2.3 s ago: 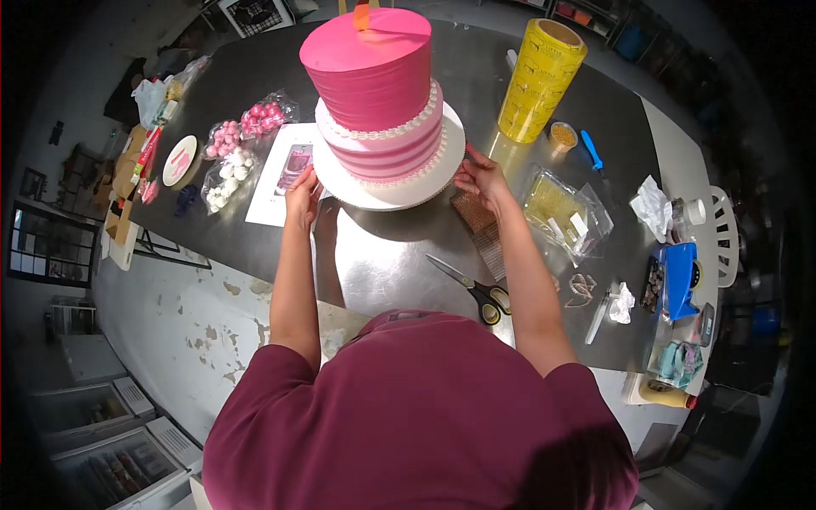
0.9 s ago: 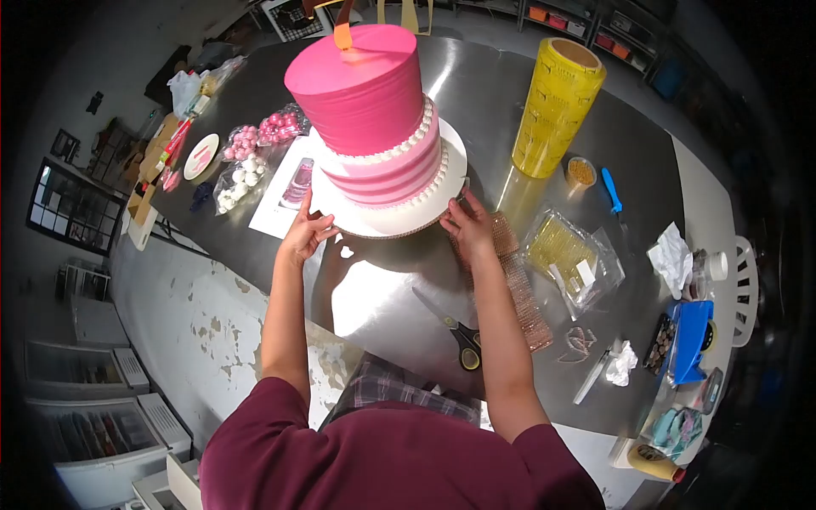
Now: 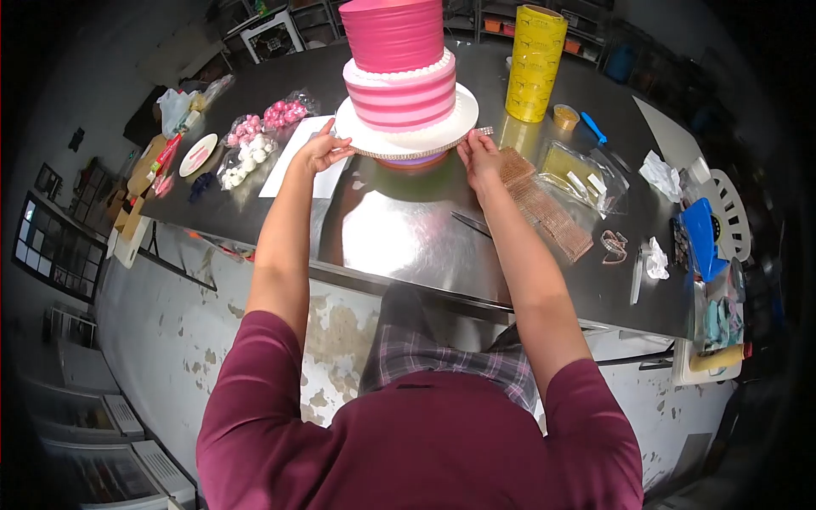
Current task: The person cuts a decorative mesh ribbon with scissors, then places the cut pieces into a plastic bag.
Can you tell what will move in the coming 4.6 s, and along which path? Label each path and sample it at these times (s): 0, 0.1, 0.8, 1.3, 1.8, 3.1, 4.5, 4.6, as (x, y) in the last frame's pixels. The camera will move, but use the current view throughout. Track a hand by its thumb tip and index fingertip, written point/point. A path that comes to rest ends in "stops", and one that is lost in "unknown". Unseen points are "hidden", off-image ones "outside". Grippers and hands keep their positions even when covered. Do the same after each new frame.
narrow rose-gold rhinestone strip: (411, 156) (409, 157) (407, 156) (409, 157) (408, 157) (410, 161) (449, 198) (447, 197)
left hand: (347, 141)/(333, 121) (346, 139)/(333, 119) (346, 137)/(334, 119) (346, 139)/(333, 119) (348, 139)/(333, 120) (352, 143)/(332, 126) (343, 195)/(323, 192) (343, 195)/(321, 193)
right hand: (471, 130)/(472, 134) (469, 130)/(471, 135) (467, 131)/(479, 131) (467, 132)/(479, 130) (468, 130)/(472, 129) (472, 128)/(476, 121) (560, 198)/(560, 197) (560, 199)/(560, 197)

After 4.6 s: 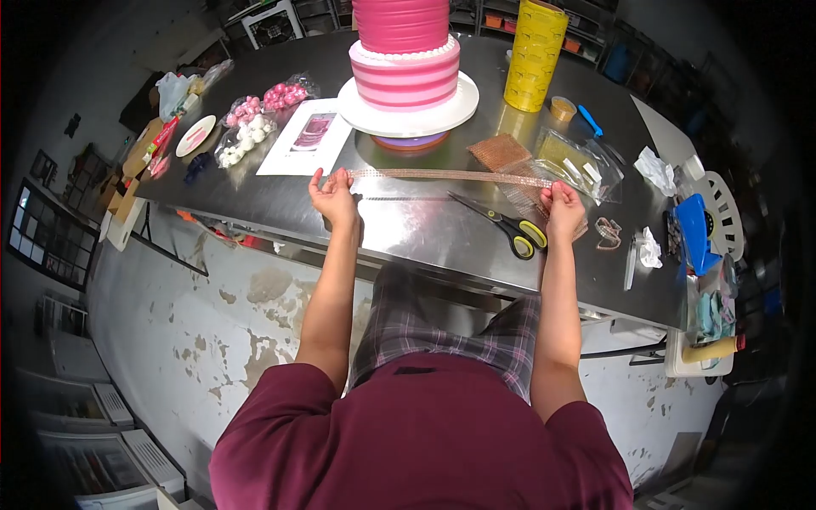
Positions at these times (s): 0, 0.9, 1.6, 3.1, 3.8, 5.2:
narrow rose-gold rhinestone strip: (446, 173) (449, 174) (448, 178) (414, 168) stops
wide rose-gold rhinestone mesh ribbon: (516, 176) (516, 176) (516, 176) (606, 190) (559, 202) (571, 225)
black and yellow scissors: (495, 217) (495, 217) (495, 217) (495, 217) (495, 217) (601, 257)
left hand: (342, 171)/(321, 169) (339, 171)/(320, 175) (342, 171)/(320, 173) (507, 208)/(506, 191) (521, 291)/(525, 276) (530, 265)/(532, 252)
right hand: (557, 183)/(556, 182) (566, 185)/(566, 185) (563, 186)/(565, 186) (636, 244)/(634, 236) (533, 271)/(532, 264) (576, 285)/(594, 268)

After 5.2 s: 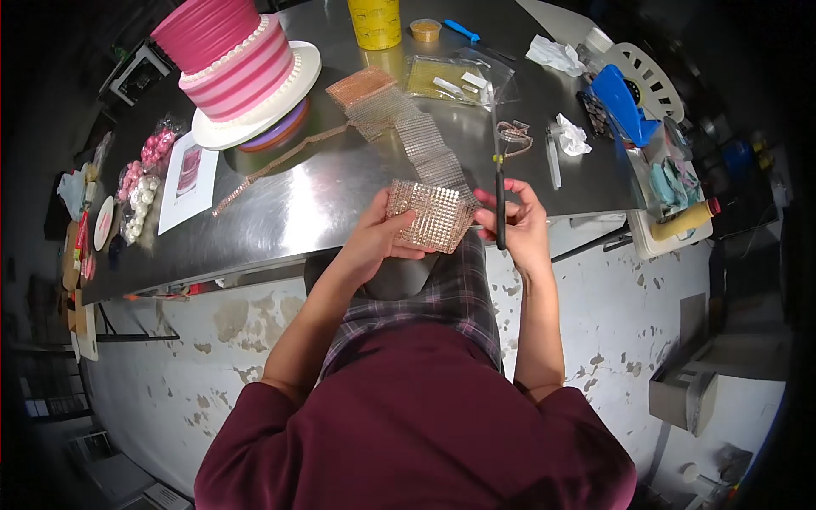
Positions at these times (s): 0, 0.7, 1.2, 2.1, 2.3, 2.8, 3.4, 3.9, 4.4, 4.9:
wide rose-gold rhinestone mesh ribbon: (426, 153) (450, 169) (441, 153) (436, 135) (435, 135) (434, 138) stops
black and yellow scissors: (498, 168) (502, 195) (500, 144) (518, 253) (493, 263) (478, 253) (473, 253) (469, 254) stops
left hand: (411, 212)/(415, 195) (465, 314)/(464, 317) (423, 238)/(421, 222) (449, 180)/(446, 134) (454, 184)/(451, 135) (456, 202)/(454, 144) (454, 210)/(453, 148) (453, 211)/(449, 146) (453, 227)/(451, 159) (451, 220)/(449, 158)
right hand: (479, 211)/(496, 183) (487, 232)/(499, 208) (484, 178)/(493, 160) (507, 299)/(504, 263) (490, 318)/(482, 279) (480, 306)/(468, 271) (471, 306)/(466, 269) (467, 308)/(464, 272) (464, 309)/(461, 272) (459, 308)/(460, 272)

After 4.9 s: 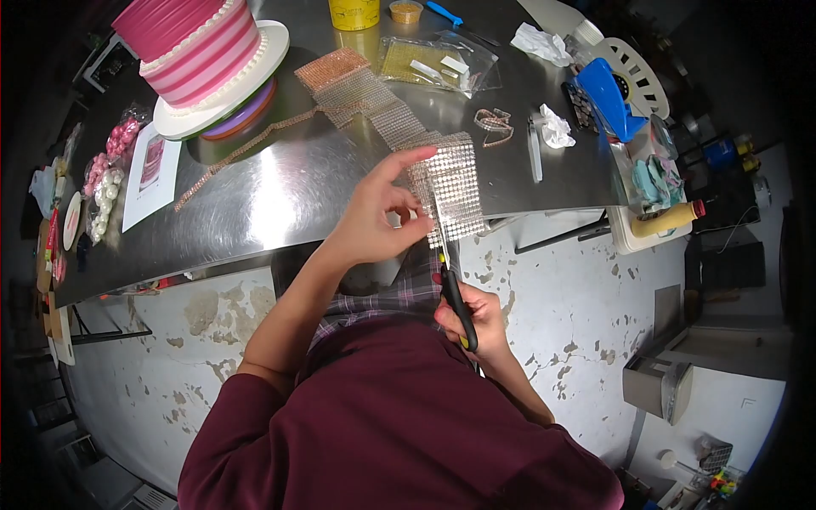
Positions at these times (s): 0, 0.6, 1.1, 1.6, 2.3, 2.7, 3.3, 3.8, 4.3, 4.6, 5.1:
left hand: (425, 219)/(425, 150) (430, 219)/(427, 152) (432, 237)/(428, 158) (430, 231)/(425, 158) (431, 226)/(426, 160) (433, 246)/(432, 166) (424, 227)/(424, 163) (426, 236)/(428, 169) (429, 251)/(429, 171) (428, 251)/(427, 175) (425, 236)/(422, 166)

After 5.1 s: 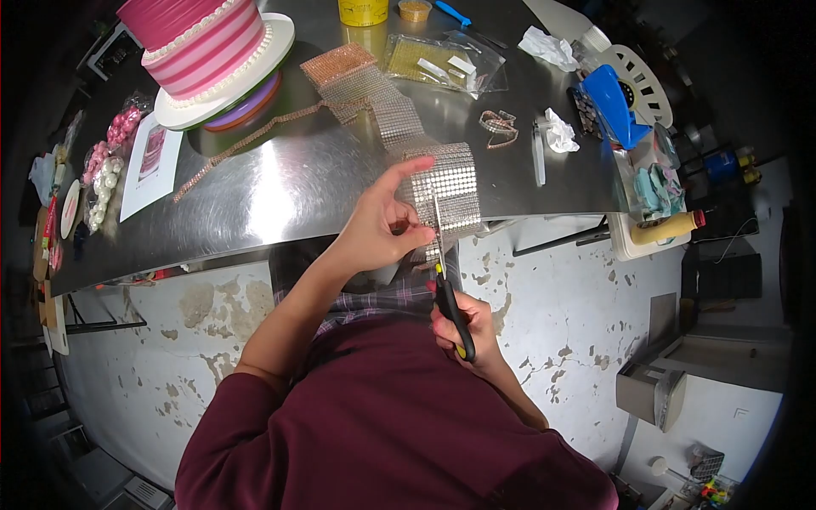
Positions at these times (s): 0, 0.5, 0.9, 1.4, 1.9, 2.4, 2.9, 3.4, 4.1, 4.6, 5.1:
left hand: (428, 236)/(428, 166) (428, 243)/(427, 167) (433, 256)/(433, 170) (426, 236)/(429, 171) (424, 241)/(425, 171) (427, 253)/(428, 175) (418, 228)/(416, 166) (424, 237)/(421, 166) (416, 243)/(415, 175) (420, 234)/(416, 170) (418, 250)/(417, 181)

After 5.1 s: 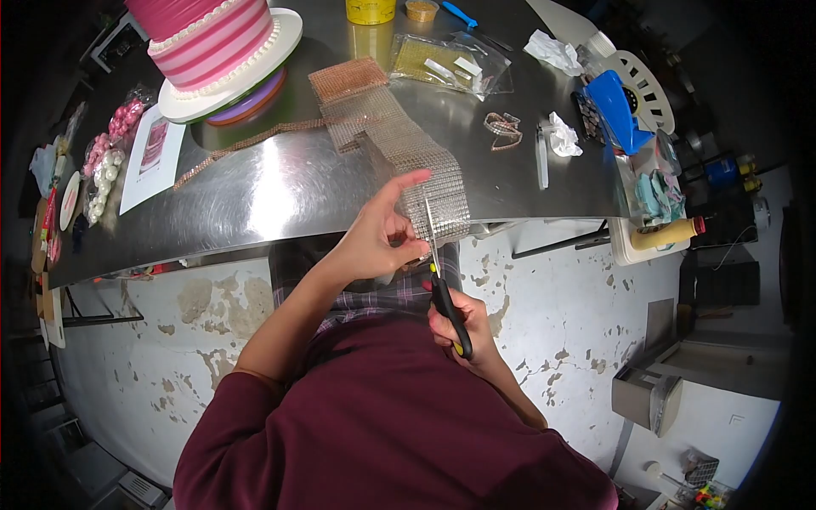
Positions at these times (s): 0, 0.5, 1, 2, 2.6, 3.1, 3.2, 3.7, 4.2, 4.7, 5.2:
black and yellow scissors: (433, 270) (432, 273) (428, 271) (426, 268) (424, 267) (425, 266) (424, 266) (424, 265) stops
left hand: (422, 250)/(423, 180) (420, 245)/(420, 177) (416, 231)/(413, 171) (414, 245)/(414, 179) (411, 234)/(412, 177) (412, 234)/(415, 177) (413, 235)/(415, 176) (413, 241)/(413, 175) (405, 229)/(404, 175) (408, 229)/(408, 170) (404, 223)/(400, 169)
right hand: (428, 318)/(424, 283) (426, 319)/(424, 289) (424, 318)/(422, 286) (420, 315)/(418, 285) (422, 312)/(416, 283) (418, 312)/(415, 284) stops

